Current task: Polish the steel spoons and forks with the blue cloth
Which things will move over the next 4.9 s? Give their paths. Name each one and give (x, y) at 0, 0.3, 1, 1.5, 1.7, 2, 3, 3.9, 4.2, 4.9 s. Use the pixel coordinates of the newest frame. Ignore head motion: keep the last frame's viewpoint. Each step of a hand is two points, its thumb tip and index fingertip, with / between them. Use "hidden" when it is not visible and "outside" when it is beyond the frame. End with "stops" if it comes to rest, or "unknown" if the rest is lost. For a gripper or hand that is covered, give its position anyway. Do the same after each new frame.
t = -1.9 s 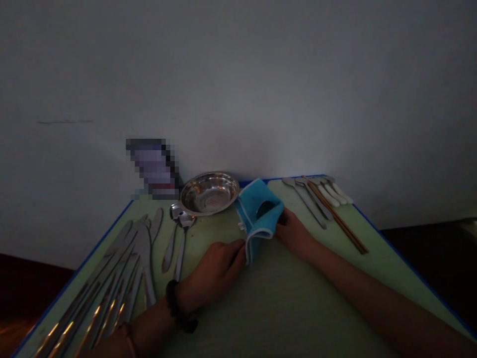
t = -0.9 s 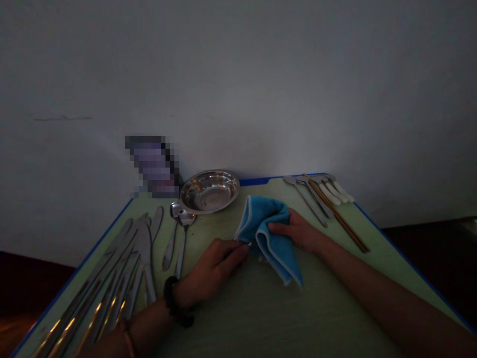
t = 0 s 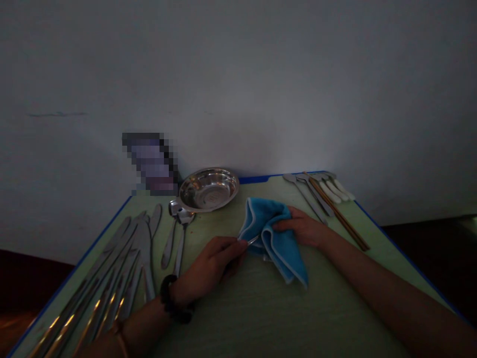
blue cloth: (271, 235) (269, 233) (268, 229) (274, 243) (277, 248) (276, 251) (271, 228) stops
steel spoon: (255, 239) (255, 240) (250, 234) (245, 225) (246, 229) (241, 236) (249, 227) (255, 233) stops
left hand: (248, 240)/(238, 268) (249, 242)/(240, 271) (238, 230)/(240, 257) (216, 217)/(220, 247) (216, 218)/(223, 251) (235, 228)/(226, 253) (220, 229)/(224, 263) (250, 249)/(242, 276) stops
right hand: (274, 229)/(266, 219) (268, 217)/(266, 223) (267, 213)/(262, 211) (265, 228)/(260, 230) (266, 234)/(258, 234) (265, 240)/(255, 238) (271, 205)/(267, 213) stops

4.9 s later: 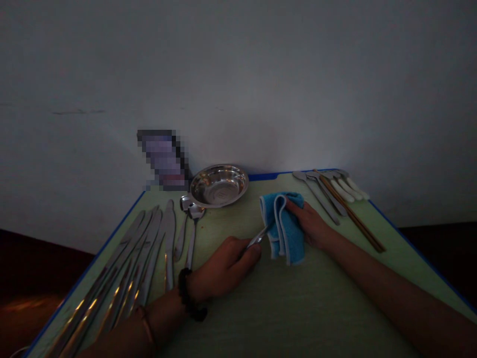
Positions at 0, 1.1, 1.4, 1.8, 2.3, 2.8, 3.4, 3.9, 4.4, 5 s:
blue cloth: (283, 226) (280, 244) (284, 247) (290, 254) (290, 256) (290, 253) (280, 218) (279, 227) stops
steel spoon: (266, 230) (252, 223) (253, 226) (258, 236) (260, 237) (261, 236) (265, 219) (259, 231) (260, 233) (260, 227)
left hand: (262, 247)/(252, 271) (236, 214)/(232, 246) (219, 211)/(233, 244) (233, 226)/(239, 256) (233, 220)/(239, 252) (234, 224)/(240, 253) (252, 230)/(250, 253) (254, 236)/(245, 263) (262, 240)/(259, 257) (258, 234)/(263, 241)
right hand: (283, 199)/(279, 207) (276, 234)/(267, 230) (273, 234)/(265, 234) (270, 241)/(270, 240) (278, 243)/(275, 247) (276, 240)/(271, 244) (287, 213)/(281, 200) (278, 212)/(276, 211) (279, 210)/(276, 204) (280, 203)/(281, 213)

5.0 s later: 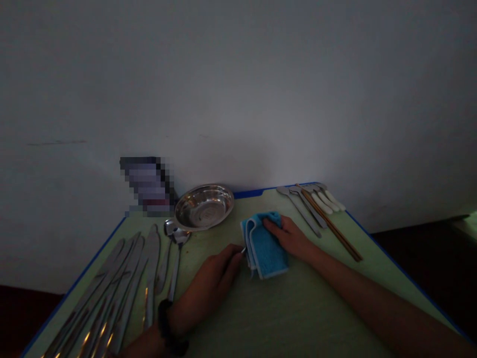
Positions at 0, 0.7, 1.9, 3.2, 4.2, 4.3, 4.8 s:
blue cloth: (265, 244) (273, 256) (267, 249) (265, 244) (269, 247) (269, 247) (269, 251)
steel spoon: (245, 249) (243, 254) (244, 244) (244, 243) (247, 240) (247, 240) (248, 235)
left hand: (243, 257)/(249, 263) (240, 256)/(239, 255) (224, 246)/(227, 245) (237, 251)/(235, 269) (240, 254)/(242, 263) (240, 255)/(243, 264) (238, 252)/(241, 259)
right hand: (264, 222)/(266, 232) (265, 238)/(262, 237) (263, 226)/(261, 232) (265, 221)/(262, 226) (264, 229)/(262, 224) (264, 231)/(262, 224) (265, 240)/(260, 230)

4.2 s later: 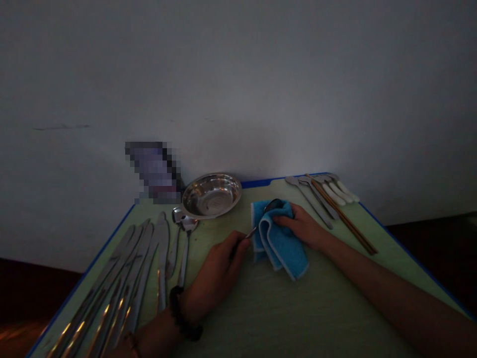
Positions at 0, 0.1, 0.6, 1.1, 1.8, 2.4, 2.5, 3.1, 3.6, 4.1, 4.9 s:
blue cloth: (277, 237) (277, 237) (278, 241) (278, 239) (281, 224) (272, 236) (274, 238) (299, 264) (301, 263) (296, 259) (292, 267)
steel spoon: (255, 229) (255, 229) (257, 224) (258, 233) (265, 236) (269, 213) (270, 213) (260, 238) (264, 238) (262, 236) (264, 241)
left hand: (248, 243)/(250, 252) (249, 243)/(251, 252) (246, 240)/(249, 247) (252, 249)/(254, 254) (257, 262)/(257, 272) (259, 258)/(256, 274) (253, 250)/(250, 267) (240, 236)/(239, 257) (246, 240)/(243, 261) (243, 238)/(243, 256) (252, 244)/(249, 266)
right hand: (273, 218)/(270, 213) (272, 220)/(270, 213) (274, 229)/(268, 219) (273, 218)/(271, 219) (284, 196)/(281, 208) (272, 211)/(269, 218) (272, 212)/(270, 222) (272, 249)/(280, 251) (273, 246)/(281, 250) (273, 247)/(281, 246) (267, 256)/(284, 257)

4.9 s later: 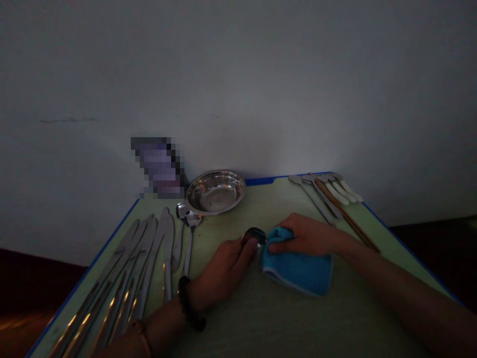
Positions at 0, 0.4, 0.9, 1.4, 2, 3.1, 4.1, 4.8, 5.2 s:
blue cloth: (297, 264) (282, 225) (278, 220) (272, 220) (272, 216) (280, 226) (282, 223) (283, 229) (278, 227)
steel spoon: (268, 238) (277, 209) (282, 208) (273, 222) (267, 231) (260, 235) (262, 231) (263, 236) (258, 228)
left hand: (257, 240)/(254, 262) (258, 244)/(253, 267) (264, 254)/(263, 258) (267, 252)/(268, 249) (261, 249)/(257, 259) (261, 251)/(254, 275) (256, 239)/(251, 265) (256, 243)/(253, 267) (251, 231)/(248, 254)
right hand: (272, 252)/(289, 254) (282, 203)/(278, 210) (286, 200)/(279, 202) (281, 203)/(274, 207) (284, 197)/(280, 198) (281, 202)/(276, 205) (285, 198)/(285, 213) (281, 204)/(281, 213) (277, 207)/(276, 210)

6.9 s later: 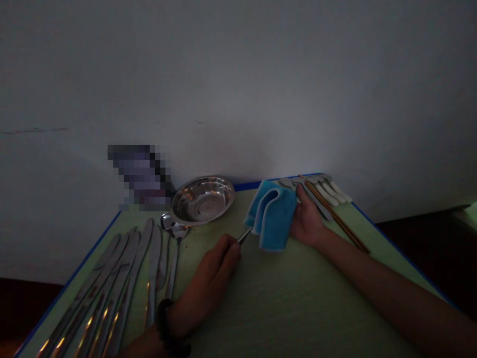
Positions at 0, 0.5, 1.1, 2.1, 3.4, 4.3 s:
blue cloth: (272, 215) (278, 235) (279, 242) (278, 234) (275, 236) (268, 242)
steel spoon: (248, 233) (250, 239) (251, 244) (246, 231) (249, 244) (242, 226)
left hand: (241, 247)/(240, 261) (241, 246)/(238, 264) (239, 247)/(234, 271) (226, 235)/(224, 265) (245, 251)/(240, 272) (235, 238)/(234, 260)
right hand: (296, 184)/(268, 199) (272, 223)/(266, 219) (267, 226)/(264, 228) (279, 219)/(270, 217) (271, 229)/(266, 221) (271, 221)/(263, 219)

